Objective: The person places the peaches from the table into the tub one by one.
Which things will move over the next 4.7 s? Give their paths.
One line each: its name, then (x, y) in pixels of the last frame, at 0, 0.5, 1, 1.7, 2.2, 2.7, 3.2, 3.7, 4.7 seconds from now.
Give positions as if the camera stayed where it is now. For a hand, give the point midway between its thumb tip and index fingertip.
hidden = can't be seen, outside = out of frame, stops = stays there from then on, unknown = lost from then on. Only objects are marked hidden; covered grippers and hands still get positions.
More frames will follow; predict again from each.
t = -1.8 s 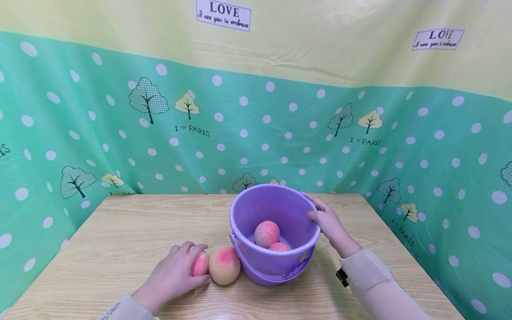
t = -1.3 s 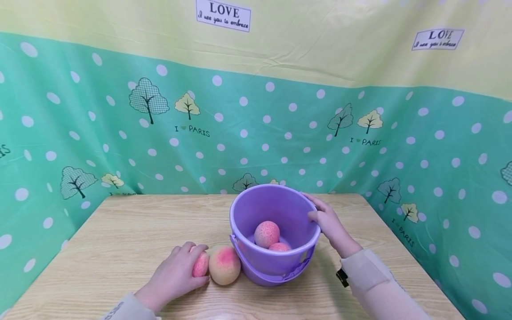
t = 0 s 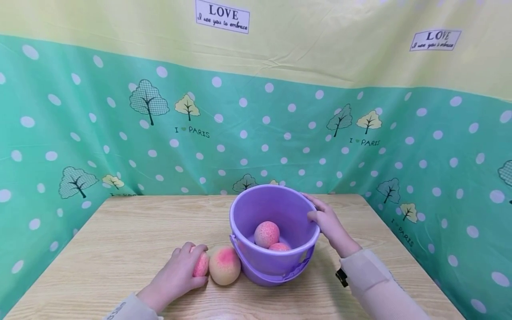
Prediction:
pink and yellow peach: (197, 263) (197, 263) (196, 261) (195, 259) (192, 258) (192, 256) (193, 256) (193, 255) (196, 251)
left hand: (203, 267) (203, 267) (201, 266) (200, 263) (197, 260) (196, 258) (197, 258) (198, 258) (201, 254)

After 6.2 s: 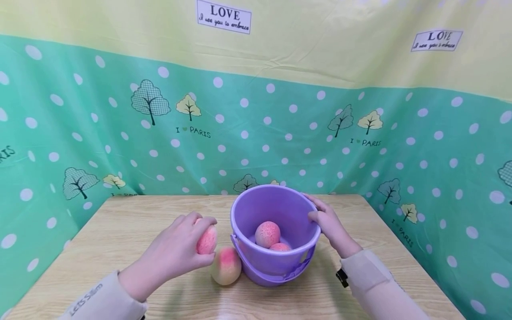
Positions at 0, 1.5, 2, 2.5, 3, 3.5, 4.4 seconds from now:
pink and yellow peach: (203, 238) (214, 224) (225, 218) (234, 214) (243, 210) (253, 209) (263, 210)
left hand: (208, 241) (219, 227) (231, 218) (240, 216) (248, 214) (257, 213) (268, 215)

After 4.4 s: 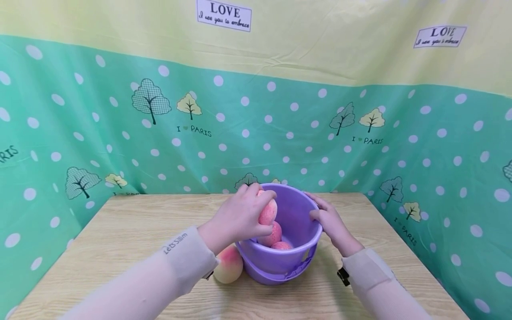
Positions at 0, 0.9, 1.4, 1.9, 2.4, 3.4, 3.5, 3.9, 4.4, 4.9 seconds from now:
pink and yellow peach: (264, 209) (268, 208) (271, 208) (273, 210) (274, 212) (274, 216) (274, 216) (274, 215) (257, 241) (257, 241)
left hand: (269, 214) (274, 213) (275, 214) (279, 215) (281, 217) (280, 220) (280, 220) (281, 219) (283, 216) (283, 215)

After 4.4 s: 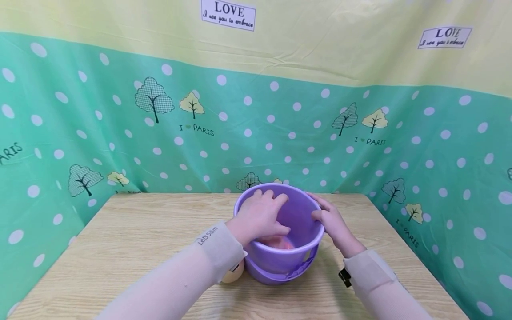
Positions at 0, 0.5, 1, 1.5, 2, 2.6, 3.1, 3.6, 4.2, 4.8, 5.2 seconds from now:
left hand: (285, 216) (285, 216) (282, 214) (276, 214) (271, 216) (264, 218) (259, 220) (255, 222) (250, 223) (245, 225) (241, 228)

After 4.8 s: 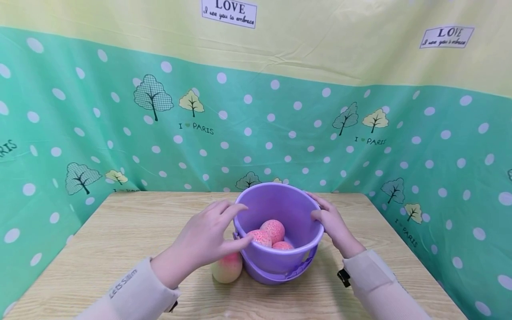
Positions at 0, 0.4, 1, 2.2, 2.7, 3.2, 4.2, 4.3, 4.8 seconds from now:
left hand: (246, 225) (241, 229) (234, 232) (223, 243) (226, 248) (227, 250) (229, 252) stops

